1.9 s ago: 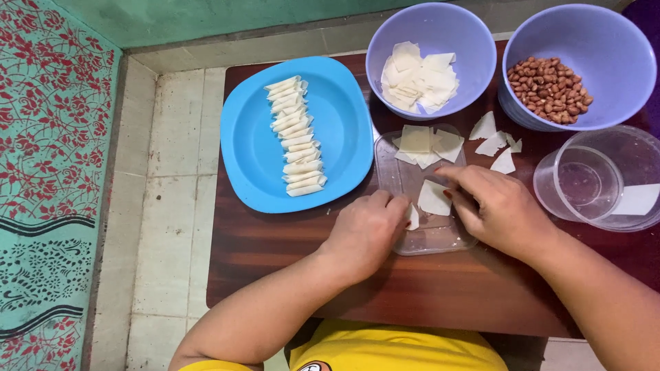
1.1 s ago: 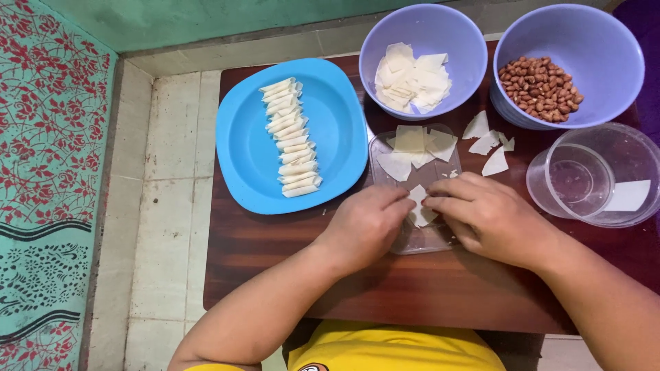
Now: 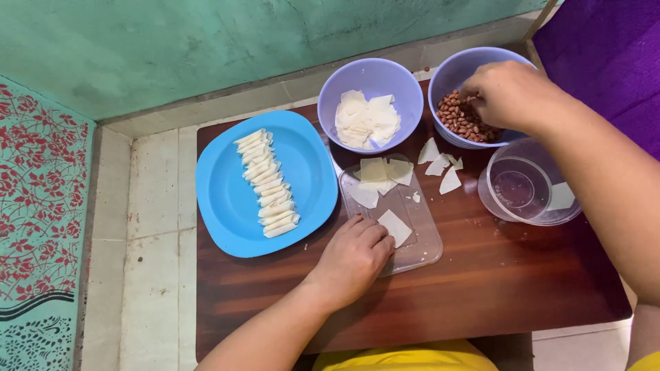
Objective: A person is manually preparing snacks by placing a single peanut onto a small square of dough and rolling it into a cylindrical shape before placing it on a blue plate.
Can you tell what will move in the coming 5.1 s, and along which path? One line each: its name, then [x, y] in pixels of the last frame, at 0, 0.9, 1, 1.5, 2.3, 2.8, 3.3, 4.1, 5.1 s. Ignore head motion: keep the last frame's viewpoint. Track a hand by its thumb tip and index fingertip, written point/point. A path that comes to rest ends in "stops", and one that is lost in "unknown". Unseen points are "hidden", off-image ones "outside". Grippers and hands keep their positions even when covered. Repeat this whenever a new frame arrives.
reddish-brown peanut: hidden [421, 221] [407, 230] [396, 233] hidden hidden hidden hidden hidden
left hand: [387, 244]/[388, 244] [388, 242]/[385, 247] [392, 243]/[389, 239] [390, 240]/[387, 238] [389, 235]/[388, 232] [390, 236]/[389, 231] [389, 235]/[388, 229] [392, 233]/[389, 226] [391, 227]/[389, 221]
right hand: [479, 101]/[461, 97] [437, 229]/[419, 221] [418, 236]/[404, 236] [401, 231]/[394, 232] [402, 229]/[396, 232] [398, 237]/[396, 231] [398, 232]/[399, 228] [402, 227]/[399, 232] [401, 228]/[401, 226]

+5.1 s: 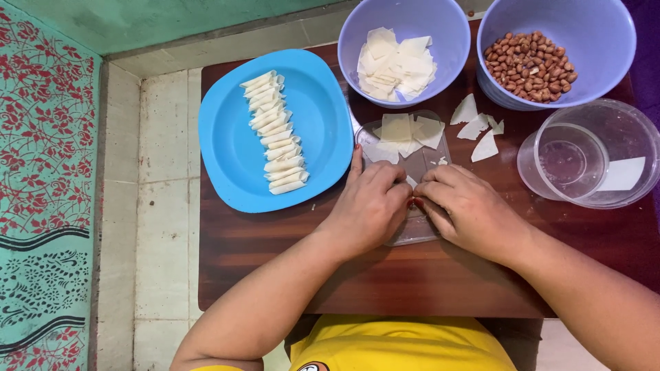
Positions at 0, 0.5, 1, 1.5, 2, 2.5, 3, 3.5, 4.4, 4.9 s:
small square dough wrapper: [411, 187] [411, 187] [410, 185] [419, 192] [416, 191] [421, 195] [421, 196] [417, 203] stops
left hand: [408, 197]/[407, 190] [406, 196]/[407, 191] [407, 196]/[408, 190] [408, 197]/[409, 187] [409, 200]/[409, 190] [413, 197]/[413, 190] [409, 203]/[410, 205] [407, 216]/[409, 213] [415, 219]/[413, 200] [415, 223]/[415, 206]
right hand: [419, 199]/[420, 197] [420, 197]/[417, 194] [421, 193]/[417, 191] [421, 202]/[420, 187] [420, 200]/[420, 192] [429, 188]/[418, 179] [428, 214]/[418, 177] [416, 225]/[407, 190] [424, 206]/[423, 182] [424, 209]/[420, 188]

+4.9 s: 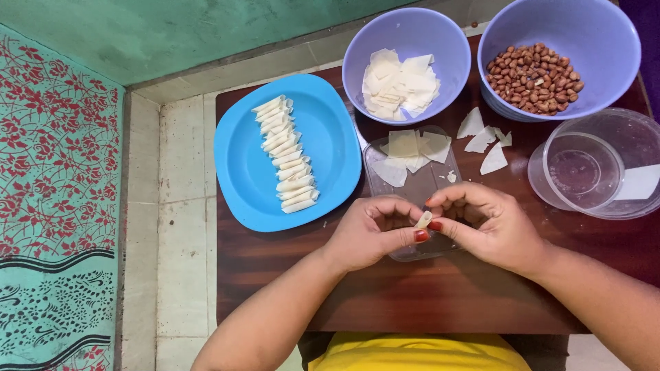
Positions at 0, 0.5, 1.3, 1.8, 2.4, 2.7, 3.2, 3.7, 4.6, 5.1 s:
small square dough wrapper: [424, 220] [431, 220] [429, 218] [431, 213] [421, 220] [422, 221] [428, 222] [411, 228] hidden hidden
left hand: [426, 240]/[426, 222] [425, 231]/[431, 222] [431, 232]/[432, 209] [424, 223]/[424, 215] [424, 226]/[426, 217] [421, 226]/[425, 221] [421, 228]/[428, 220] [423, 233]/[418, 215] [285, 179]/[294, 173] [288, 180]/[300, 177]
right hand: [436, 225]/[430, 204] [428, 227]/[417, 213] [428, 224]/[426, 216] [428, 235]/[425, 203] [427, 223]/[423, 218] [426, 227]/[422, 210] [432, 228]/[425, 222] [431, 232]/[424, 223] [431, 237]/[426, 226] [431, 236]/[428, 228]

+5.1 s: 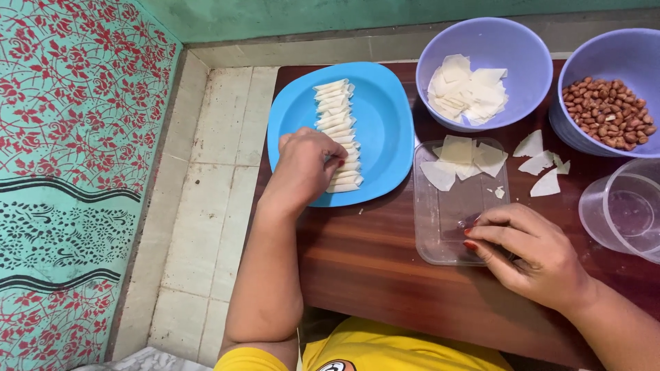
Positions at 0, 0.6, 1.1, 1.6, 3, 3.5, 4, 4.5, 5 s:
thin square dough wrapper: [457, 149] [457, 149] [457, 149] [457, 149] [457, 149] [456, 149] [465, 211] [466, 215] [464, 218]
left hand: [335, 161]/[346, 161] [330, 157]/[341, 162] [328, 155]/[340, 163] [391, 164]/[391, 163] [443, 211]/[443, 195] [445, 213]/[445, 197] [430, 209]/[439, 198] [444, 233]/[457, 221] [437, 237]/[451, 225]
right hand: [471, 242]/[470, 234] [471, 240]/[470, 232] [480, 228]/[473, 223] [472, 221]/[472, 191] [457, 212]/[463, 174] [454, 209]/[463, 173] [483, 249]/[476, 234] [482, 229]/[471, 215] [620, 231]/[608, 213]

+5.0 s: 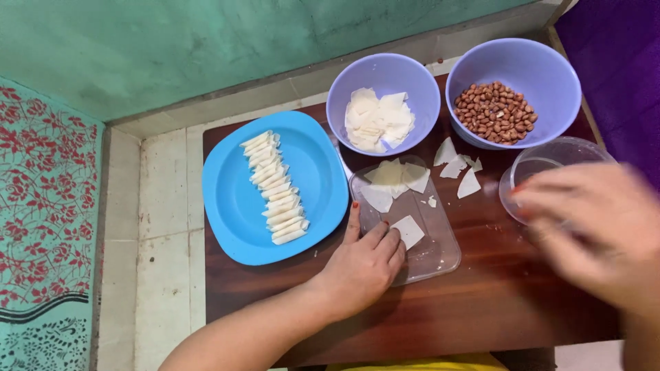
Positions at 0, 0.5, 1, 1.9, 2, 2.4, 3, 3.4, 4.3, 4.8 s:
reddish-brown peanut: hidden hidden hidden hidden hidden hidden hidden [475, 192] [405, 241] hidden
left hand: [392, 257]/[401, 241] [392, 254]/[403, 242] [403, 258]/[406, 243] [404, 262]/[405, 246] [405, 263]/[406, 245] [402, 262]/[404, 246] [406, 261]/[404, 244] [404, 258]/[399, 250] [407, 254]/[400, 242] [406, 248]/[399, 245]
right hand: [529, 217]/[515, 204] [554, 106]/[525, 97] [527, 117]/[502, 105] [506, 105]/[485, 97] [512, 97]/[489, 85] [521, 107]/[499, 113] [509, 117]/[502, 116] [479, 201]/[471, 197] [414, 244]/[406, 237] [412, 248]/[416, 243]

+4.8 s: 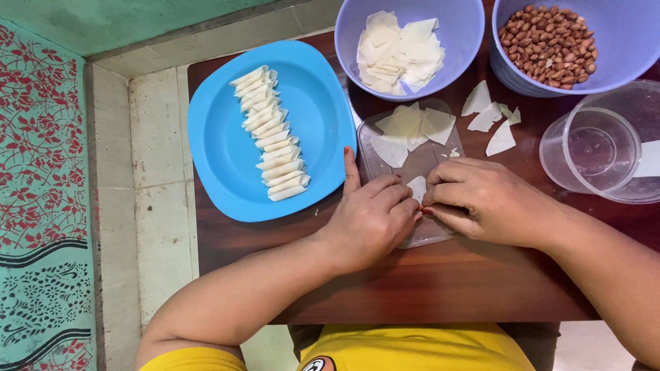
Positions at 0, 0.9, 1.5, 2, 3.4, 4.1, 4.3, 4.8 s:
left hand: [420, 209]/[413, 205] [419, 211]/[414, 202] [407, 198]/[409, 196] [417, 200]/[407, 207] stops
right hand: [427, 210]/[433, 204] [425, 207]/[426, 199] [429, 212]/[424, 199] [425, 204]/[426, 199] [426, 206]/[430, 201] [447, 201]/[419, 188] [446, 201]/[422, 186] [429, 206]/[426, 200]

